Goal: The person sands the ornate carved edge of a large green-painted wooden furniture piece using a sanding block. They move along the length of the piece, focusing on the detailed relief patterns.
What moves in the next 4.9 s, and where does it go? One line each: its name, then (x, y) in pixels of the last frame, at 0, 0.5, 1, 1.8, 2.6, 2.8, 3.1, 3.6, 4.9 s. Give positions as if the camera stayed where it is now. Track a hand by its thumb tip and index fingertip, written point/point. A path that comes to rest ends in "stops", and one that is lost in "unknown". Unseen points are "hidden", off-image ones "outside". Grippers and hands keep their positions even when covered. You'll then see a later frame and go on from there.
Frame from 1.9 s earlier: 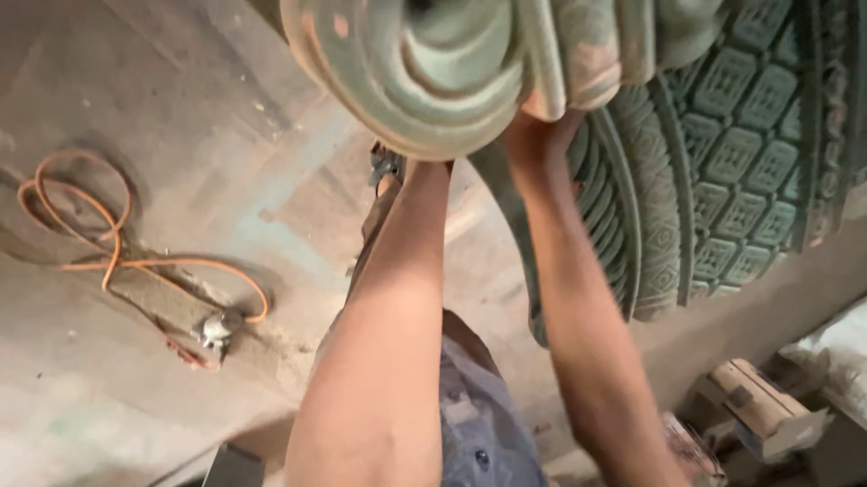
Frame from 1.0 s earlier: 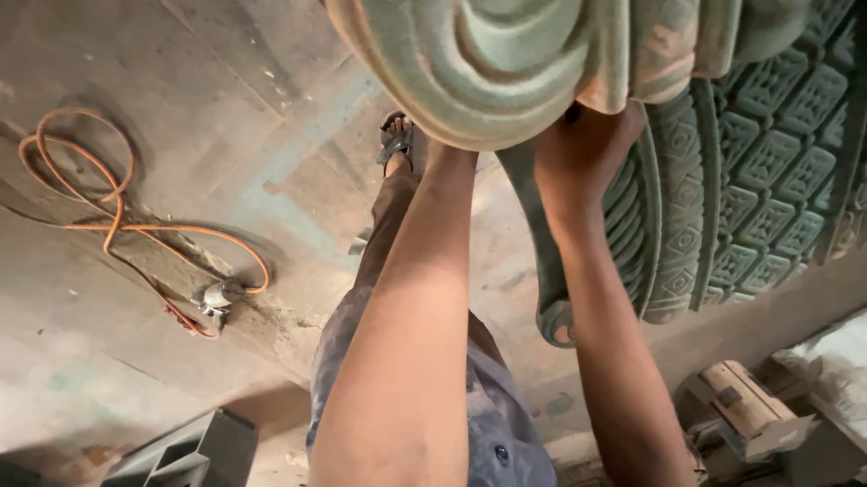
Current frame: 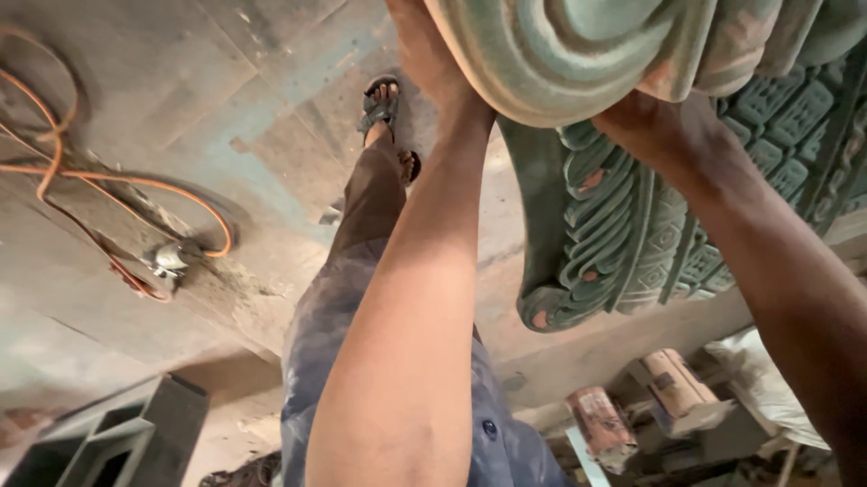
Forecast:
small folded dark sandpaper piece: hidden hidden hidden hidden outside (544, 7) (542, 21) hidden hidden
left hand: outside outside (480, 90)/(486, 108) (479, 76)/(485, 93) (479, 78)/(487, 96) (478, 80)/(486, 96) (480, 81)/(487, 98) (477, 81)/(484, 96) (471, 81)/(475, 93)
right hand: (601, 74)/(589, 52) (576, 86)/(554, 73) outside/(556, 6) (570, 8)/(547, 17) outside outside (573, 7)/(555, 11) outside (569, 45)/(534, 37)

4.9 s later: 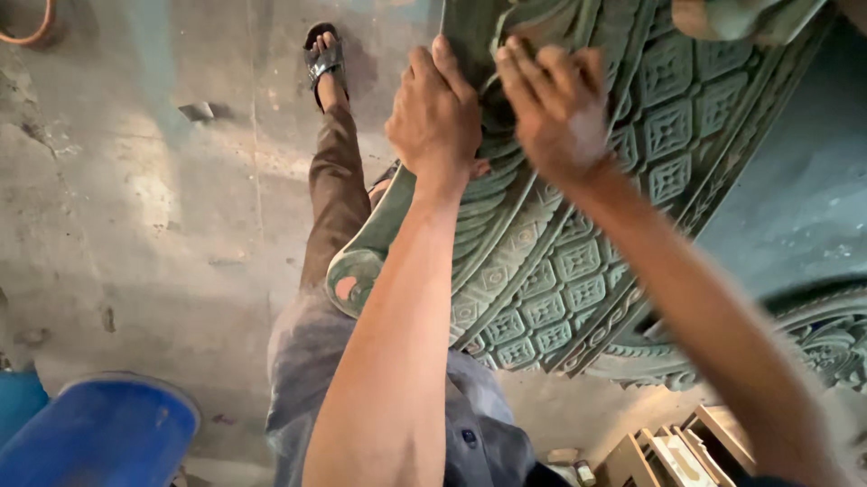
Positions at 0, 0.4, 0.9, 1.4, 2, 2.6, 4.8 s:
right hand: (527, 81)/(510, 49) (519, 77)/(506, 52) (584, 30)/outside (535, 68)/(520, 47) (567, 64)/(540, 45) (583, 48)/(572, 3) unknown

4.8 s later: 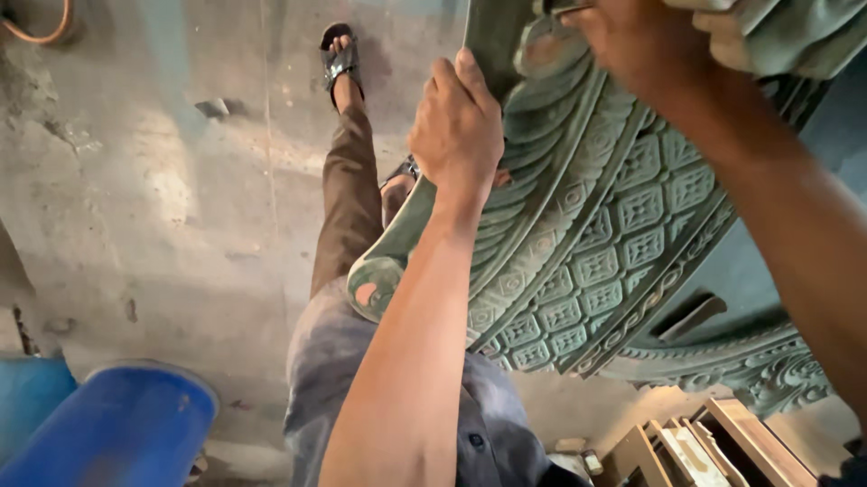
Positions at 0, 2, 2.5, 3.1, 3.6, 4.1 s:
left hand: (465, 58)/(456, 81) (468, 46)/(459, 69) (464, 47)/(456, 67) (465, 51)/(459, 68) (469, 37)/(458, 60) (471, 38)/(460, 62)

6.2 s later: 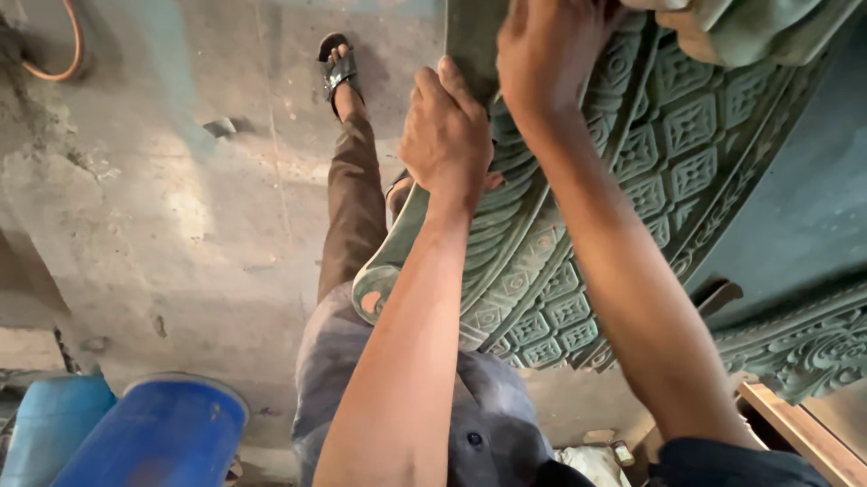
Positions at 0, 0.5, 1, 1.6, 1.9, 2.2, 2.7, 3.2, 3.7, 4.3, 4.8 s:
small folded dark sandpaper piece: hidden hidden (542, 29) (548, 24) (550, 22) (553, 20) (572, 28) (560, 139) (586, 197) (699, 251) (702, 268)
left hand: (447, 62)/(441, 87) (445, 60)/(438, 82) (441, 64)/(436, 89) (443, 57)/(437, 83) (444, 57)/(436, 83) (447, 58)/(439, 83) (450, 52)/(442, 77) (462, 68)/(451, 87) (583, 195)/(576, 189) (687, 263)/(688, 253) (712, 276)/(726, 275)

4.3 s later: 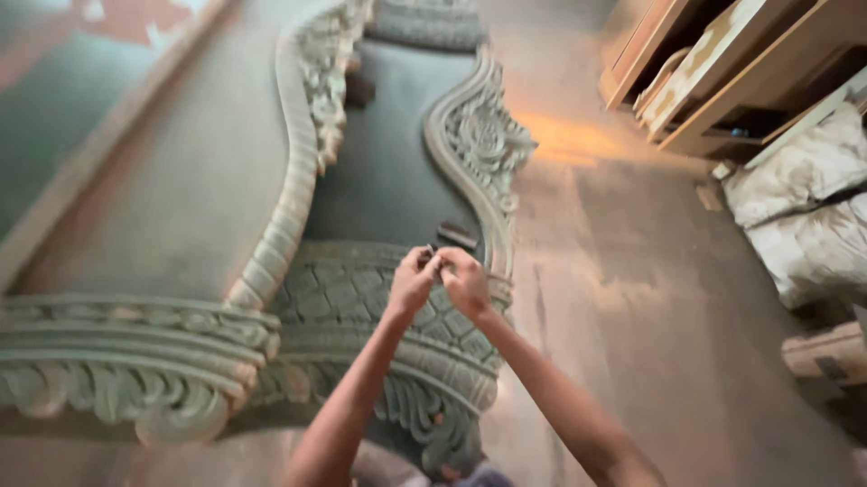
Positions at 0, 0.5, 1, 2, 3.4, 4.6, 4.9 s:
small folded dark sandpaper piece: (428, 254) (440, 248) (445, 270) (422, 299) hidden hidden hidden
left hand: (438, 257)/(436, 251) (439, 250)/(442, 236) (440, 280)/(439, 258) (424, 289)/(420, 291) (315, 325)/(302, 321) (344, 334)/(341, 336) (343, 342)/(336, 338)
right hand: (445, 266)/(440, 253) (447, 258)/(446, 243) (447, 267)/(441, 262) (415, 285)/(415, 282) (380, 300)/(379, 283) stops

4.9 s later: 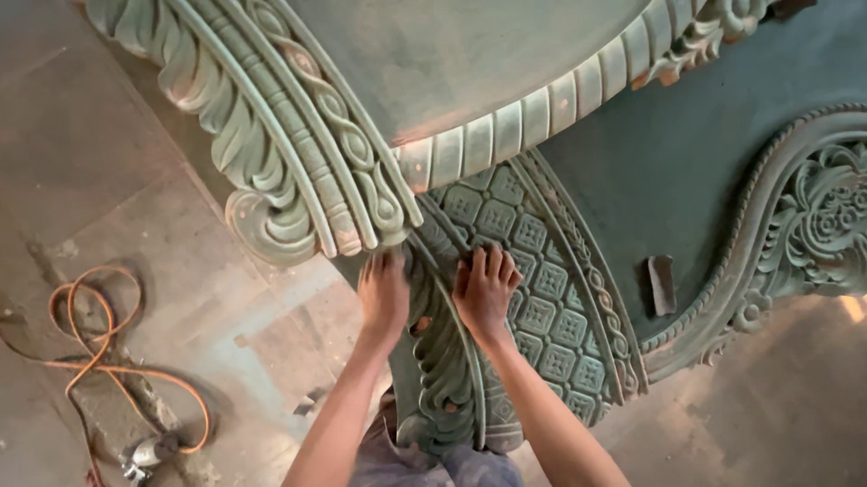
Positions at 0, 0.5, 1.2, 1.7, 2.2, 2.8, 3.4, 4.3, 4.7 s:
small folded dark sandpaper piece: hidden hidden hidden hidden hidden hidden hidden (413, 307) (437, 293)
left hand: (399, 262)/(397, 253) (388, 305)/(391, 298) (398, 268)/(400, 256) (388, 254)/(384, 246) (384, 254)/(383, 241) (394, 230)/(381, 210) (397, 215)/(378, 198) (425, 300)/(417, 300) (427, 299)/(429, 292)
right hand: (462, 265)/(478, 248) (461, 268)/(475, 251) (463, 265)/(478, 248) (463, 266)/(478, 249) (466, 265)/(479, 250) (465, 266)/(480, 250) (467, 266)/(482, 250) (468, 271)/(472, 258) (439, 301)/(441, 289)

